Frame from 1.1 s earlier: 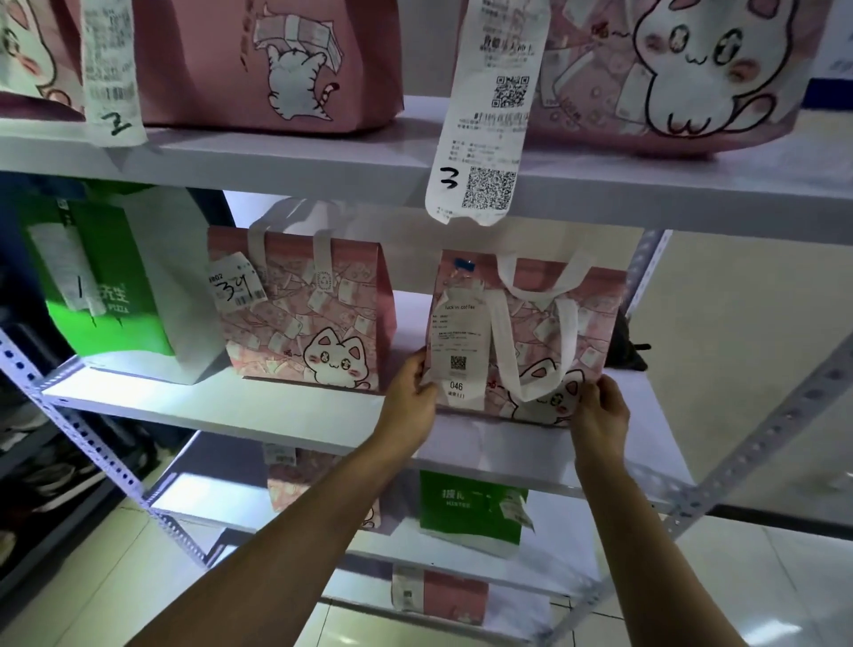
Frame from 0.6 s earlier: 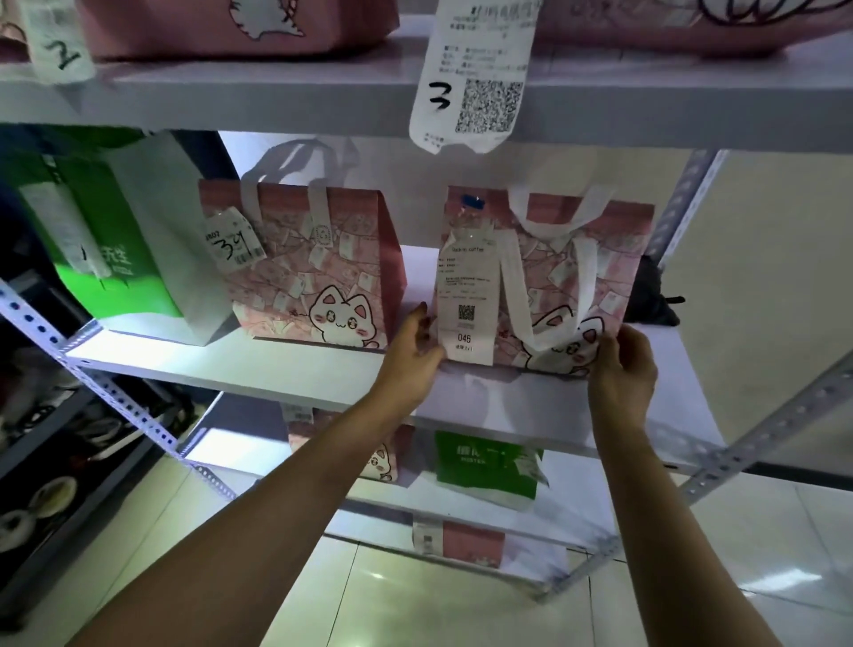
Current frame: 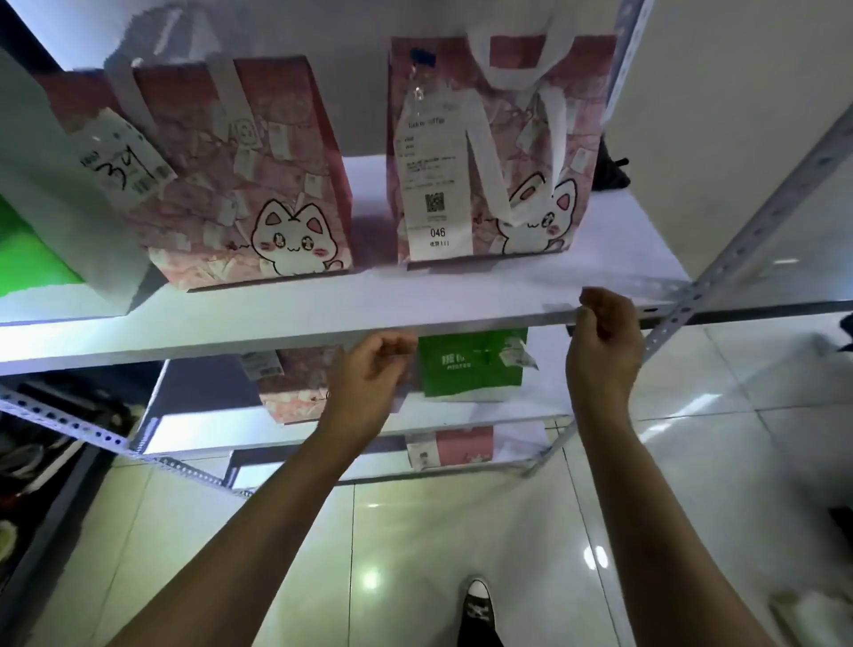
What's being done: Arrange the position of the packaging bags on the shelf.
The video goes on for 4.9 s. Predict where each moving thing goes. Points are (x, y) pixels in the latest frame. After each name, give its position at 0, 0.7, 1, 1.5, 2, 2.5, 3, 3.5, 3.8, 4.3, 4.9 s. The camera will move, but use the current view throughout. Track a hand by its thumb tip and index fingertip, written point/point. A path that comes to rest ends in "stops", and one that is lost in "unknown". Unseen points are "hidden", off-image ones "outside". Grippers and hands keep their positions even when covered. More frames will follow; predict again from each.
green Mister Pizza bag: (472, 363) (472, 363) (472, 363) (478, 337) (503, 319) (521, 301) stops
pink cat-print bag with barcode label: (296, 384) (296, 384) (296, 384) (296, 384) (296, 384) (296, 384) (314, 392) (322, 380) (332, 381) stops
left hand: (399, 360)/(415, 345) (420, 437)/(423, 422) (426, 402)/(412, 376) (436, 396)/(437, 379) (434, 404)/(429, 378) (301, 442)/(296, 435) (297, 429)/(283, 410) (289, 412)/(265, 393) (302, 420)/(291, 402) (351, 469)/(343, 449) (414, 463)/(411, 441)
right hand: (587, 311)/(584, 294) (523, 414)/(523, 400) (512, 401)/(526, 383) (506, 401)/(522, 381) (514, 410)/(533, 393) (389, 429)/(389, 415) (369, 432)/(368, 413) (379, 426)/(381, 404) (388, 422)/(396, 396) (433, 451)/(434, 433) (476, 448)/(496, 432)

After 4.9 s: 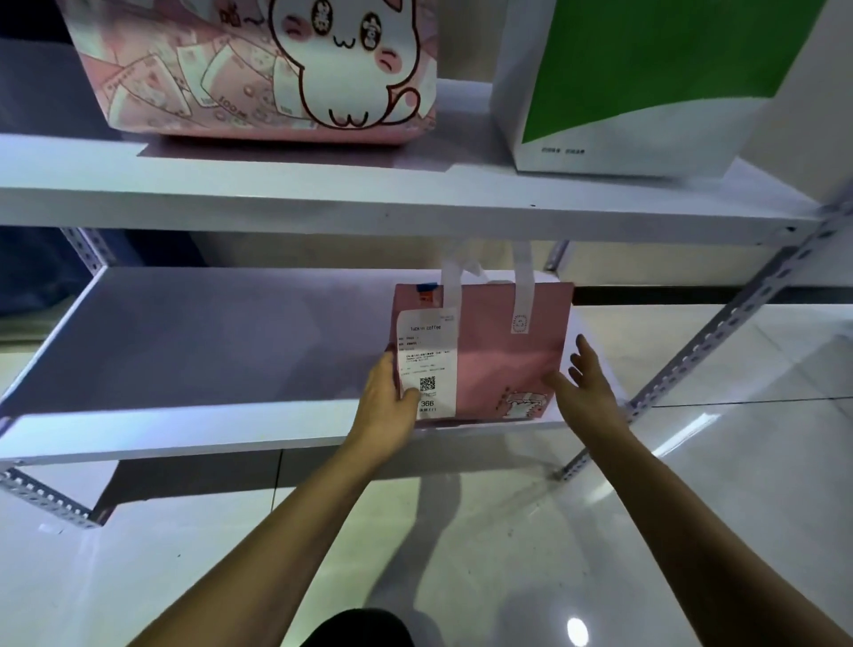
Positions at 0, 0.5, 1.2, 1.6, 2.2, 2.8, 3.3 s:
plain pink bag with white handles and receipt: (480, 352) (455, 389) (101, 493) hidden outside outside outside
left hand: (412, 388)/(407, 345) (365, 411)/(378, 393) outside unknown
right hand: (541, 358)/(573, 336) (563, 384)/(547, 376) (267, 396)/(238, 399) outside outside outside outside

